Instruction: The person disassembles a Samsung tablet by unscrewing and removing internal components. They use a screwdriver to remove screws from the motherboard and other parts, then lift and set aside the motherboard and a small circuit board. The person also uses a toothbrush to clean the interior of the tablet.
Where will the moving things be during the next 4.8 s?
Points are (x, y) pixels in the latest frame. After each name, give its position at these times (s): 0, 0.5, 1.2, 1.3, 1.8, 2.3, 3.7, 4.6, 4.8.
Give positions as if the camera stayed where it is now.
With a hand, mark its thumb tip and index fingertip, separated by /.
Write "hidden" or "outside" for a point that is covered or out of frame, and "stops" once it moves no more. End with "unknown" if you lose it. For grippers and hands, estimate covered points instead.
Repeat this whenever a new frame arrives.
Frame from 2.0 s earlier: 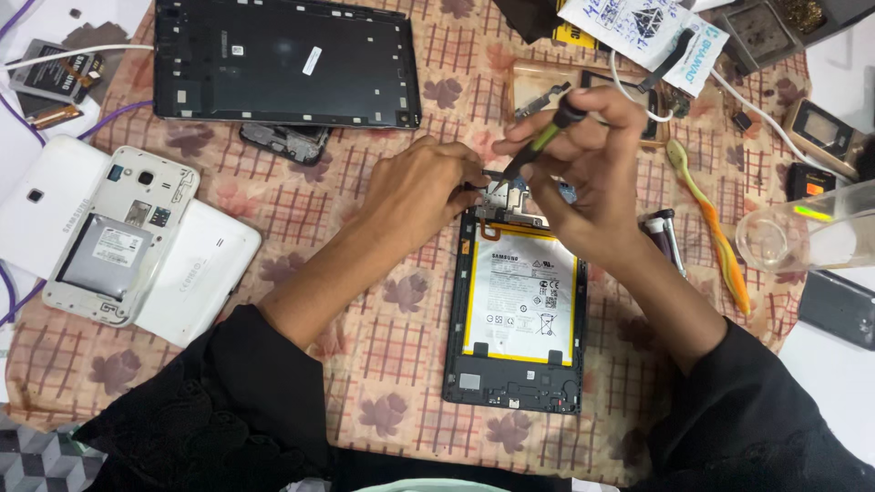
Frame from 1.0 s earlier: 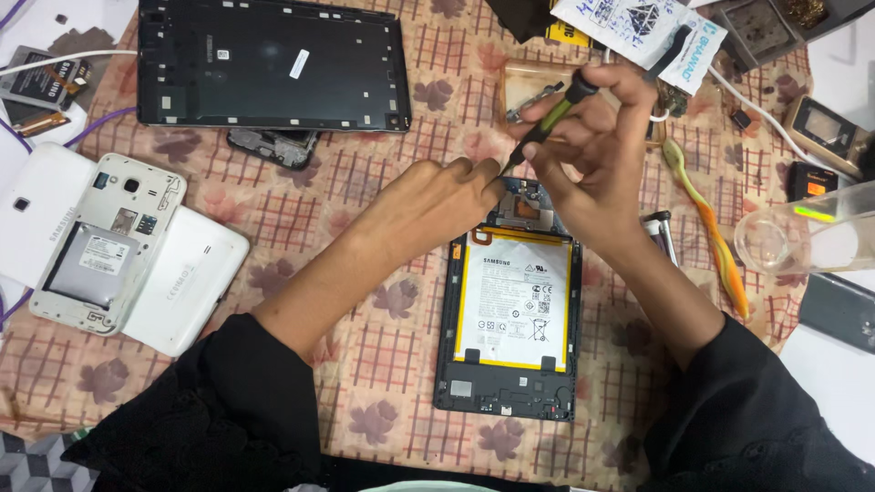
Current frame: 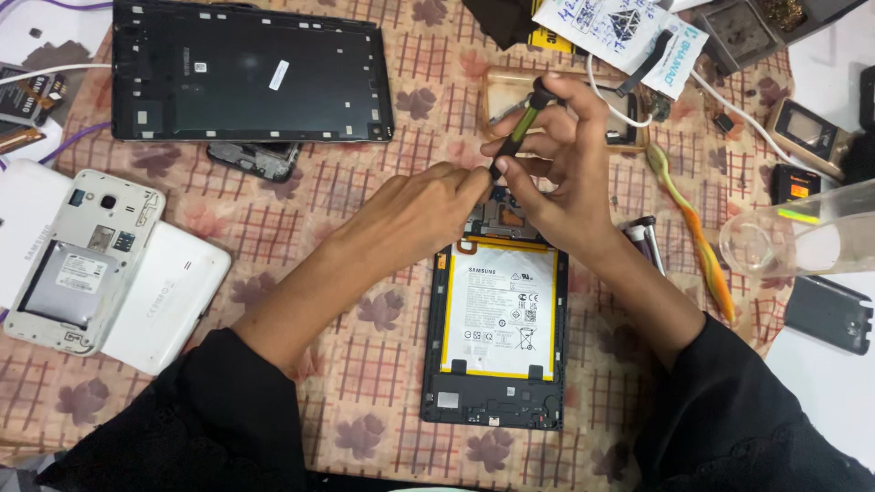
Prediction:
green and black precision screwdriver: (521, 128) (520, 125) (529, 182) (533, 197) (516, 210) (565, 158) (608, 254) (597, 260) (595, 259)
small grey metal shield plate: (467, 216) (467, 216) (467, 216) (467, 216) (466, 214) hidden (379, 114) stops
left hand: (473, 198)/(466, 185) (454, 199)/(458, 192) (396, 216)/(406, 197) (391, 204)/(398, 187) (444, 229)/(466, 169) (428, 160)/(460, 144) (473, 257)/(490, 231) (473, 263)/(490, 218) (474, 263)/(491, 218)
right hand: (504, 162)/(550, 92) (501, 162)/(553, 85) (526, 191)/(518, 175) (513, 240)/(526, 212) (518, 243)/(523, 228) (569, 146)/(554, 90) (584, 233)/(579, 236) (575, 245)/(567, 248) (572, 246)/(565, 248)

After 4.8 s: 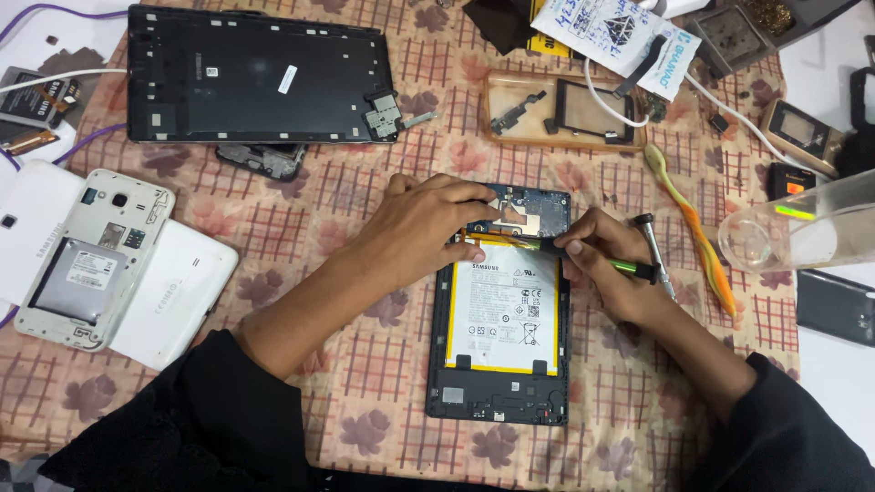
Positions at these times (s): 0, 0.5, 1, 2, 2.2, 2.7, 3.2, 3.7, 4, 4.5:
green and black precision screwdriver: (596, 258) (592, 257) (580, 264) (573, 223) stops
left hand: (477, 263)/(493, 219) (478, 262)/(494, 218) (476, 263)/(490, 218) (450, 199)/(461, 180) (458, 234)/(465, 204) (452, 240)/(461, 217) (477, 248)/(462, 217) (429, 209)/(469, 208) (445, 207)/(460, 200) (437, 214)/(470, 197)
right hand: (573, 245)/(566, 248) (571, 245)/(566, 249) (564, 269)/(558, 267) (549, 243)/(557, 203) (548, 243)/(556, 204) (548, 243)/(555, 206) (547, 243)/(555, 206) (540, 243)/(560, 202) stops

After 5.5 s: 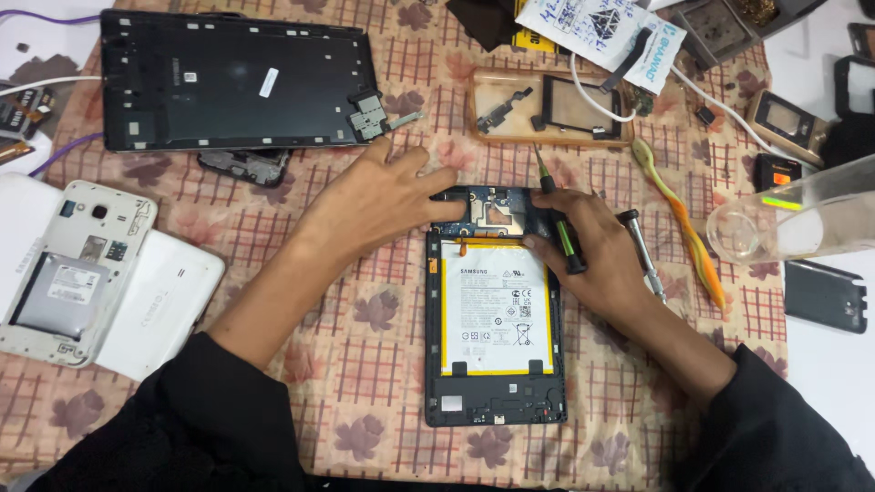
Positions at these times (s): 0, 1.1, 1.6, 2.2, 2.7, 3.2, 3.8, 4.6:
green and black precision screwdriver: (559, 223) (564, 221) (521, 207) (500, 190) (582, 210) (590, 245) (575, 246) (543, 213)
left hand: (413, 204)/(453, 199) (413, 202)/(451, 194) (453, 255)/(447, 182) (453, 255)/(443, 197) (453, 255)/(444, 202) (454, 254)/(447, 200) (446, 254)/(451, 197) (427, 192)/(443, 172)
right hand: (529, 242)/(545, 202) (537, 240)/(548, 207) (500, 223)/(504, 190) (496, 228)/(485, 177) (564, 174)/(550, 210) (581, 212)/(563, 243) (556, 227)/(552, 237) (511, 263)/(530, 201)

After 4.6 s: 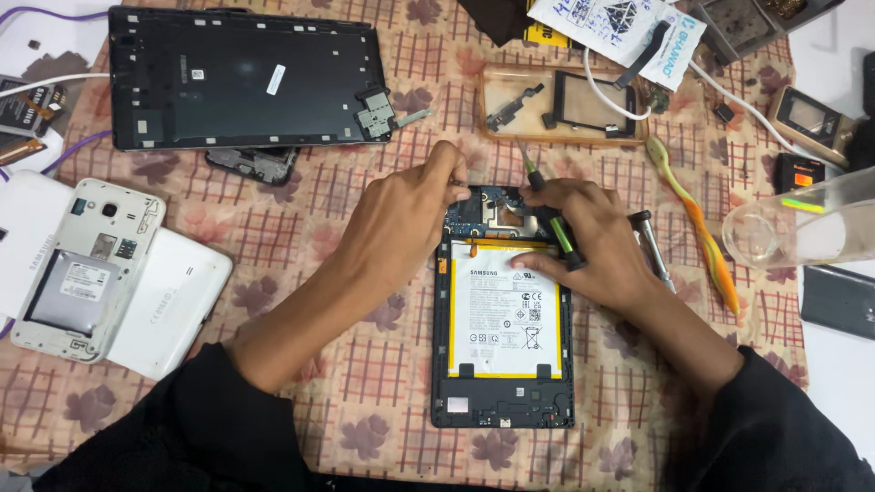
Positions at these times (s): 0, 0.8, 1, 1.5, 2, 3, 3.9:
green and black precision screwdriver: (552, 216) (552, 216) (552, 215) (551, 216) (550, 218) (525, 200) (550, 200)
left hand: (434, 195)/(450, 175) (456, 201)/(457, 191) (457, 201)/(456, 196) (449, 208)/(449, 203) (426, 212)/(436, 211) (462, 292)/(452, 162) (463, 290)/(451, 174)
right hand: (519, 267)/(540, 203) (518, 265)/(537, 201) (517, 264)/(536, 201) (517, 264)/(536, 203) (517, 264)/(535, 204) (511, 217)/(511, 181) (525, 196)/(520, 188)

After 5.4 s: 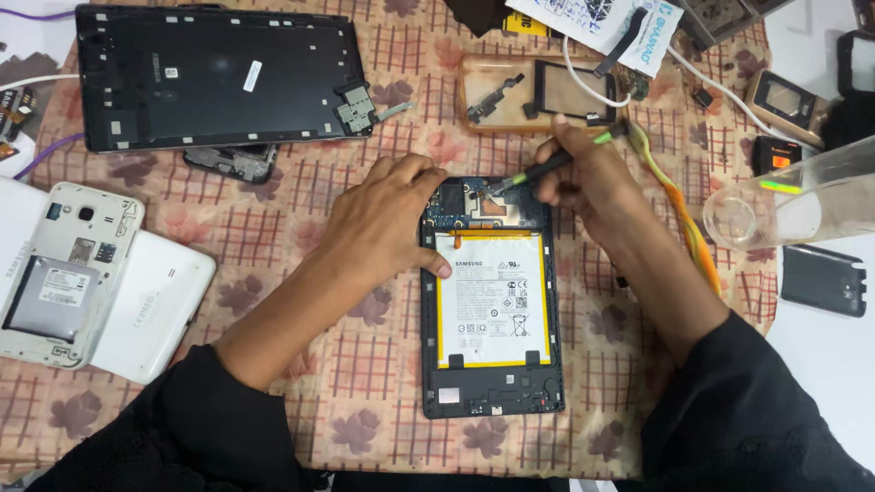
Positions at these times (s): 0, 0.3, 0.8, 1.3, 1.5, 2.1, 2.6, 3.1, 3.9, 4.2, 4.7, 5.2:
green and black precision screwdriver: (567, 154) (603, 144) (615, 126) (596, 125) (590, 127) (593, 128) (590, 129) (596, 129) (581, 132) (579, 133) (578, 130) (590, 133)
left hand: (444, 284)/(438, 174) (446, 279)/(442, 171) (444, 283)/(440, 171) (444, 280)/(441, 168) (444, 283)/(442, 168) (443, 281)/(438, 172) (443, 281)/(437, 171) (440, 281)/(438, 166) (504, 308)/(505, 227) (508, 323)/(504, 226) (507, 315)/(504, 227) (506, 313)/(506, 231)
right hand: (559, 119)/(541, 157) (609, 95)/(570, 148) (584, 149)/(582, 120) (574, 153)/(642, 78) (570, 155)/(628, 85) (572, 156)/(634, 83) (580, 163)/(624, 105) (597, 151)/(630, 104) (556, 149)/(606, 108) (559, 157)/(602, 107) (556, 161)/(607, 97) (591, 149)/(619, 104)

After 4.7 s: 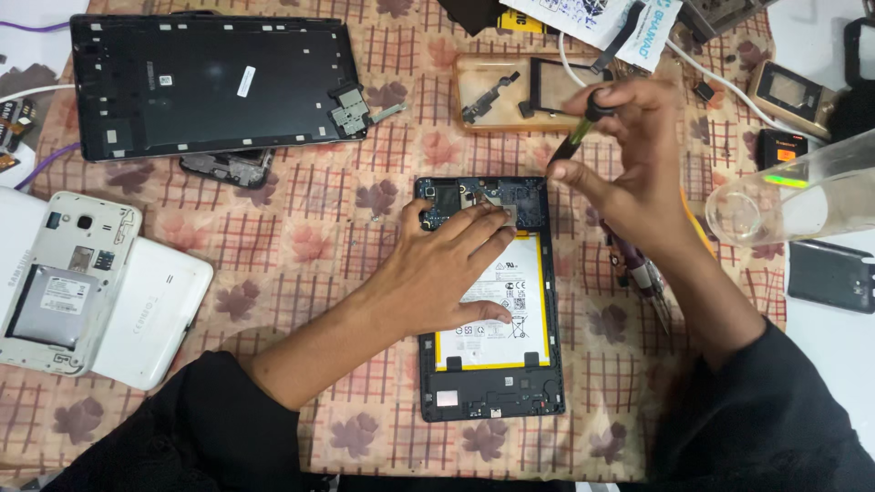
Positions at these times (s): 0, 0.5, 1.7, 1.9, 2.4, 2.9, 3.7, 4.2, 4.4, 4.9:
green and black precision screwdriver: (577, 134) (589, 136) (585, 138) (587, 133) (585, 135) (587, 132) (647, 144) (637, 216) (638, 216) (606, 207)
left hand: (509, 320)/(505, 231) (507, 318)/(507, 235) (502, 302)/(503, 235) (503, 301)/(502, 234) (504, 302)/(502, 236) (504, 302)/(502, 236) (506, 302)/(505, 237) (503, 302)/(504, 235) (506, 301)/(505, 235) (518, 283)/(517, 265)
right hand: (556, 165)/(606, 101) (591, 152)/(617, 108) (587, 152)/(623, 103) (601, 152)/(627, 104) (584, 152)/(629, 103) (599, 155)/(622, 94) (625, 159)/(699, 100) (600, 272)/(593, 230) (600, 277)/(595, 232) (532, 275)/(564, 217)

